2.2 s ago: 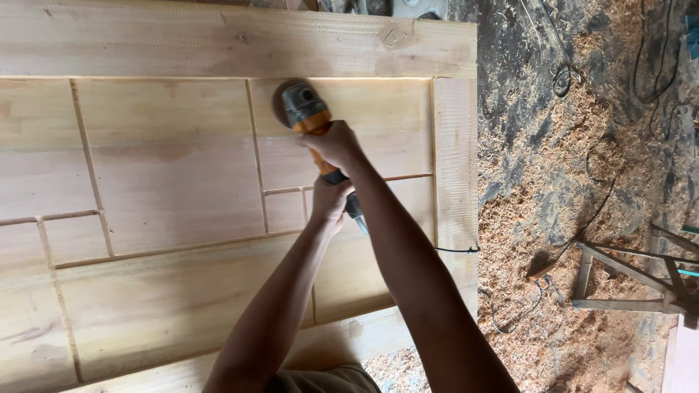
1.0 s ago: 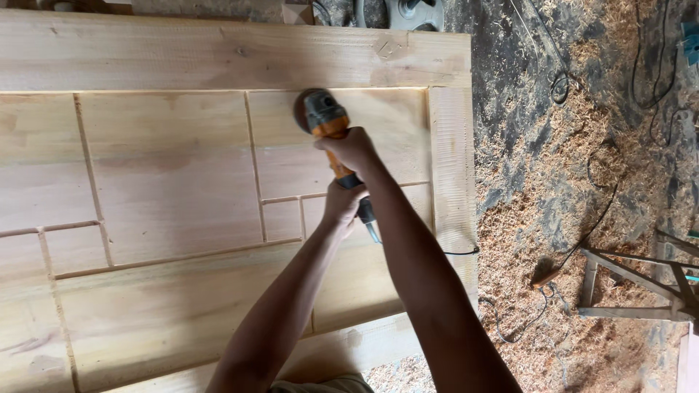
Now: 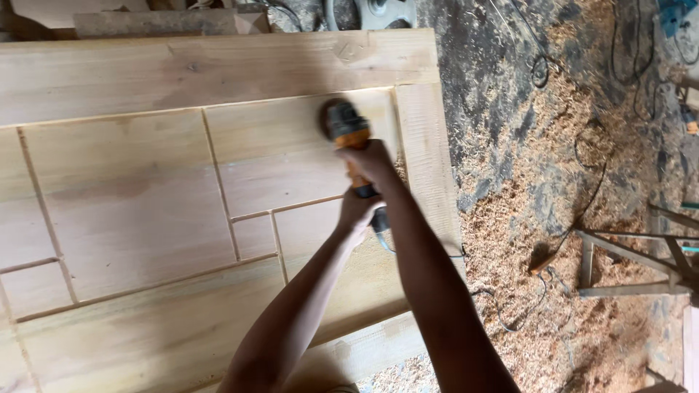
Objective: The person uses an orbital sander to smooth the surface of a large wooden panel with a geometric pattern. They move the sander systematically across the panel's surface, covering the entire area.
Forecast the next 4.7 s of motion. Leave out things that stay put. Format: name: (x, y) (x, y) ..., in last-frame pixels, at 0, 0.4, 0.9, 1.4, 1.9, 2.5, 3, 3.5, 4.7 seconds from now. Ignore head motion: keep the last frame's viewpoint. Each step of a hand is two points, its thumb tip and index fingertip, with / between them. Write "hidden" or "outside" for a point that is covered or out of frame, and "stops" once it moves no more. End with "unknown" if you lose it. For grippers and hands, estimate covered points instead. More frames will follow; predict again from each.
orange and gray corded sander: (357, 158) (344, 155) (403, 151) (384, 149) (397, 156) (310, 203) (387, 181) (385, 167) (362, 226)
left hand: (388, 199)/(379, 190) (384, 193)/(374, 181) (427, 193)/(418, 180) (413, 192)/(401, 179) (421, 201)/(412, 189) (358, 236)/(348, 226) (410, 223)/(401, 209) (409, 206)/(401, 195) (386, 273)/(378, 256)
right hand: (337, 154)/(346, 153) (324, 157)/(334, 153) (388, 140)/(392, 143) (369, 143)/(376, 145) (382, 148)/(388, 151) (292, 217)/(307, 201) (371, 173)/(376, 176) (369, 156)/(375, 158) (344, 221)/(351, 221)

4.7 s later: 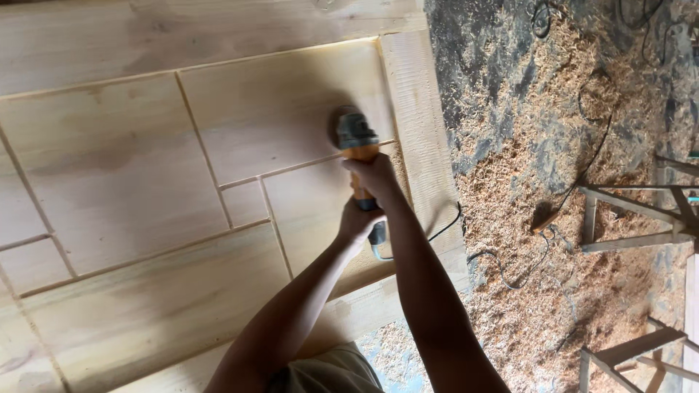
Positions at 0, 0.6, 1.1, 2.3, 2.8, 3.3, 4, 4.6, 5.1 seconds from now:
orange and gray corded sander: (363, 169) (363, 133) (343, 162) (215, 174) (104, 201) (266, 150) (174, 174) (274, 124) (125, 143)
left hand: (389, 215)/(380, 199) (385, 180)/(379, 170) (366, 211)/(359, 197) (223, 201)/(241, 197) (104, 224)/(140, 206) (252, 168)/(279, 192) (178, 196)/(215, 198) (262, 139)/(293, 163) (119, 169)/(156, 160)
right hand: (343, 164)/(351, 164) (346, 123)/(355, 125) (326, 157)/(334, 155) (188, 179)/(216, 169) (61, 210)/(97, 198) (243, 144)/(259, 146) (146, 184)/(176, 173) (251, 117)/(267, 120) (92, 151)/(131, 141)

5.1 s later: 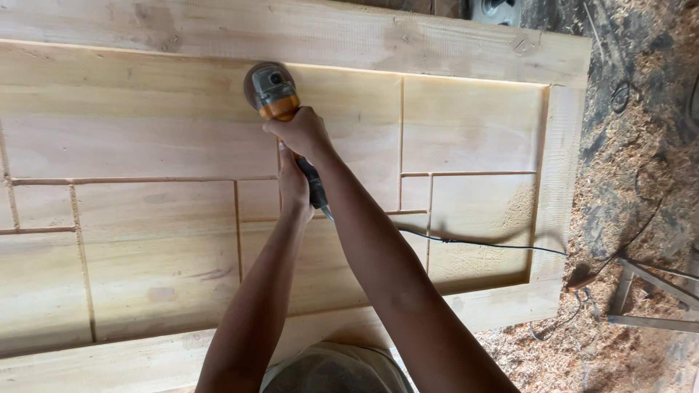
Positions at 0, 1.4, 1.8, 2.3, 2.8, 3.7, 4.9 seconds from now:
orange and gray corded sander: (288, 127) (367, 135) (354, 132) (448, 137) (361, 130) (431, 157) (405, 219)
left hand: (280, 146)/(305, 146) (361, 150)/(381, 170) (348, 146)/(374, 160) (442, 142)/(452, 169) (358, 146)/(381, 163) (427, 170)/(434, 194) (397, 233)/(405, 249)
right hand: (266, 127)/(286, 126) (350, 129)/(361, 130) (337, 128)/(350, 129) (435, 126)/(441, 131) (342, 128)/(357, 129) (419, 149)/(424, 152) (390, 213)/(393, 213)

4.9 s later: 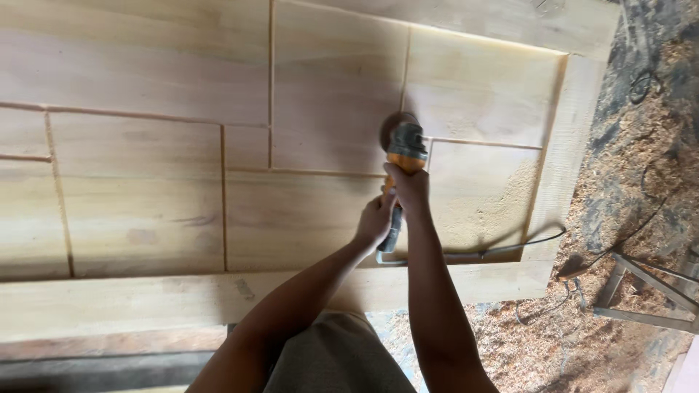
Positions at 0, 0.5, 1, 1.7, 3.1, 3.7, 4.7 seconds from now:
orange and gray corded sander: (401, 177) (238, 183) (407, 176) (380, 177) (371, 208) (248, 198) (418, 218)
left hand: (391, 190)/(398, 209) (244, 213)/(263, 201) (400, 188)/(404, 210) (375, 190)/(385, 209) (363, 220)/(372, 238) (247, 226)/(267, 222) (413, 232)/(418, 250)
right hand: (386, 168)/(390, 170) (218, 193)/(239, 179) (392, 167)/(397, 168) (365, 169)/(371, 172) (354, 200)/(361, 202) (222, 206)/(243, 198) (405, 209)/(408, 212)

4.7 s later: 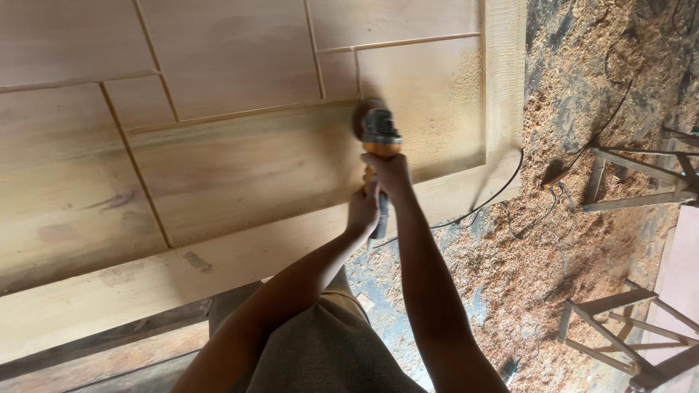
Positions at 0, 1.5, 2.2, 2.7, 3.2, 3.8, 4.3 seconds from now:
orange and gray corded sander: (379, 164) (364, 175) (244, 189) (244, 194) (296, 170) (271, 172) (251, 172)
left hand: (376, 179)/(385, 197) (358, 191)/(367, 207) (245, 212)/(271, 218) (259, 221)/(273, 216) (290, 188)/(311, 203) (272, 196)/(292, 203) (255, 197)/(278, 201)
right hand: (363, 156)/(368, 160) (345, 170)/(352, 168) (214, 198)/(230, 195) (221, 208)/(237, 196) (275, 169)/(285, 169) (245, 177)/(261, 172) (229, 181)/(246, 172)

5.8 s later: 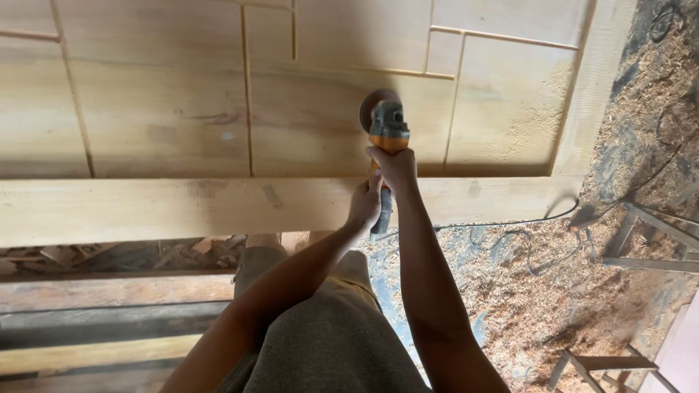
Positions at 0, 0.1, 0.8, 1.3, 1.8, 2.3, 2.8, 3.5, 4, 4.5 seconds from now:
orange and gray corded sander: (386, 156) (378, 152) (288, 163) (392, 206) (427, 209) (392, 204) (342, 203) (302, 202) (369, 208) (422, 210)
left hand: (376, 171)/(387, 191) (369, 169)/(382, 188) (294, 191)/(310, 187) (385, 228)/(394, 238) (418, 222)/(424, 239) (383, 219)/(393, 234) (335, 221)/(351, 234) (302, 226)/(322, 228) (368, 235)/(377, 236) (414, 229)/(421, 241)
right hand: (370, 151)/(375, 154) (362, 147)/(368, 151) (271, 172)/(287, 165) (376, 207)/(382, 208) (410, 201)/(412, 202) (376, 198)/(379, 198) (323, 203)/(332, 203) (281, 211)/(298, 204) (350, 215)/(360, 209) (403, 209)/(406, 207)

